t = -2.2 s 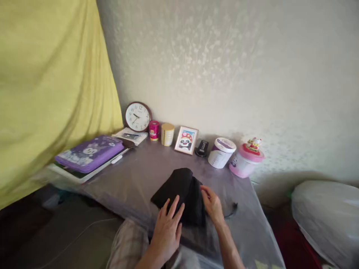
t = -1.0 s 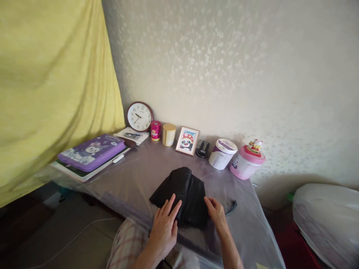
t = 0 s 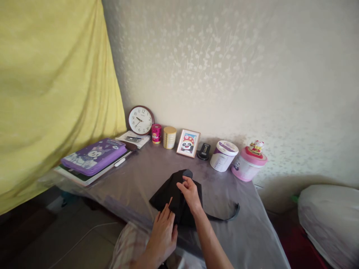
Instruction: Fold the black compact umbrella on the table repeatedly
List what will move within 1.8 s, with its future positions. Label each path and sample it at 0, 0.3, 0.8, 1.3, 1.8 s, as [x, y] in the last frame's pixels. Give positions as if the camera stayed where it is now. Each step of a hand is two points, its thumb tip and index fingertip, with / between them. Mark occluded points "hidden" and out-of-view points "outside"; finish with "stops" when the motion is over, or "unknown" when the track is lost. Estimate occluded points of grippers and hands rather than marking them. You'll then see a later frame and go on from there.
left hand: [170, 225]/[176, 211] [172, 224]/[173, 211] [173, 224]/[181, 206] [170, 223]/[182, 205] [171, 229]/[184, 209]
right hand: [178, 182]/[180, 177] [172, 188]/[173, 179] [173, 188]/[170, 185] [183, 180]/[180, 176] [181, 188]/[188, 181]

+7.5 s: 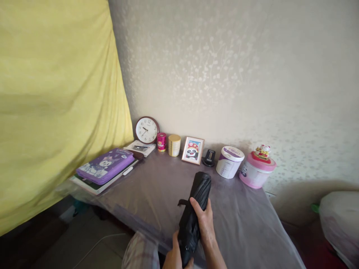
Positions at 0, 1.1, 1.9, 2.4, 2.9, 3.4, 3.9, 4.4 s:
black compact umbrella: [194, 213] [192, 216] [191, 218] [188, 212] [183, 218] [174, 215] [177, 220] [181, 220]
left hand: [190, 262]/[180, 230] [193, 262]/[179, 229] [188, 259]/[174, 224] [192, 235]/[186, 206] unknown
right hand: [193, 198]/[198, 195] [193, 200]/[194, 198] [191, 202]/[193, 198] [184, 202]/[200, 188] [188, 205]/[188, 208] [190, 213]/[186, 208] [187, 218]/[181, 219] [181, 216]/[176, 212]

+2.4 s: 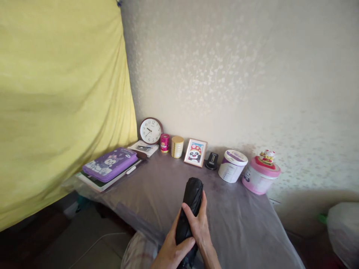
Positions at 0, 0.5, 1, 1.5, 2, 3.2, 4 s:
black compact umbrella: [189, 214] [185, 220] [175, 217] [179, 222] [182, 223] [192, 216] [193, 218]
right hand: [185, 204]/[202, 191] [190, 207]/[190, 210] [192, 216]/[188, 210] [188, 221]/[183, 221] [182, 219]/[177, 214] [206, 192]/[207, 190] [209, 207]/[205, 205]

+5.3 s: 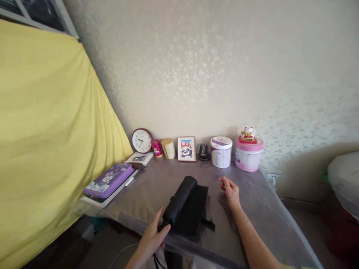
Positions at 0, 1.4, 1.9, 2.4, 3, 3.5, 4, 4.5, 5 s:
black compact umbrella: [183, 205] [189, 186] [219, 200] [189, 193] [190, 200] [200, 202] [195, 205] [200, 204] [199, 205]
left hand: [167, 223]/[163, 207] [174, 219]/[169, 222] [201, 230]/[194, 237] [186, 226]/[185, 213] [179, 234]/[176, 209] [189, 244]/[183, 211] unknown

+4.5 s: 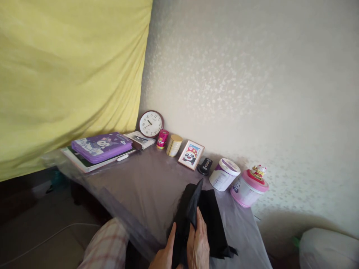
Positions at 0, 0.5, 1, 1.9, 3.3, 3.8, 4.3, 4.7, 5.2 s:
black compact umbrella: [197, 220] [195, 221] [196, 222] [194, 221] [195, 220] [193, 219] stops
left hand: [178, 266]/[173, 224] [170, 258]/[177, 230] [171, 264]/[176, 229] [172, 254]/[186, 224] [176, 255]/[185, 223] [175, 256]/[185, 223] [174, 256]/[182, 227] [174, 253]/[180, 228] [173, 250]/[182, 224]
right hand: [191, 223]/[197, 208] [177, 220]/[179, 207] [181, 221]/[175, 215] [189, 203]/[186, 197] [214, 240]/[218, 229] [196, 222]/[199, 212] [184, 222]/[185, 209] [187, 222]/[180, 217] [195, 225]/[187, 219]

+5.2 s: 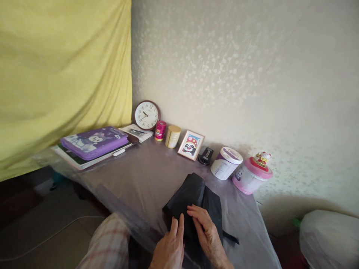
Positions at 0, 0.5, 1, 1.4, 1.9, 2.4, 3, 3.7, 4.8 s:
left hand: [175, 241]/[183, 216] [174, 242]/[182, 217] [173, 240]/[181, 216] [175, 242]/[181, 216] [176, 240]/[180, 216] [175, 240]/[180, 216] [175, 240]/[180, 219] [180, 245]/[186, 224] [181, 234]/[188, 218]
right hand: [196, 217]/[188, 212] [189, 191]/[184, 187] [184, 194]/[180, 192] [190, 201]/[187, 197] [219, 221]/[222, 215] [214, 218]/[217, 208] [183, 201]/[187, 188] [177, 201]/[178, 192] [195, 206]/[190, 200]

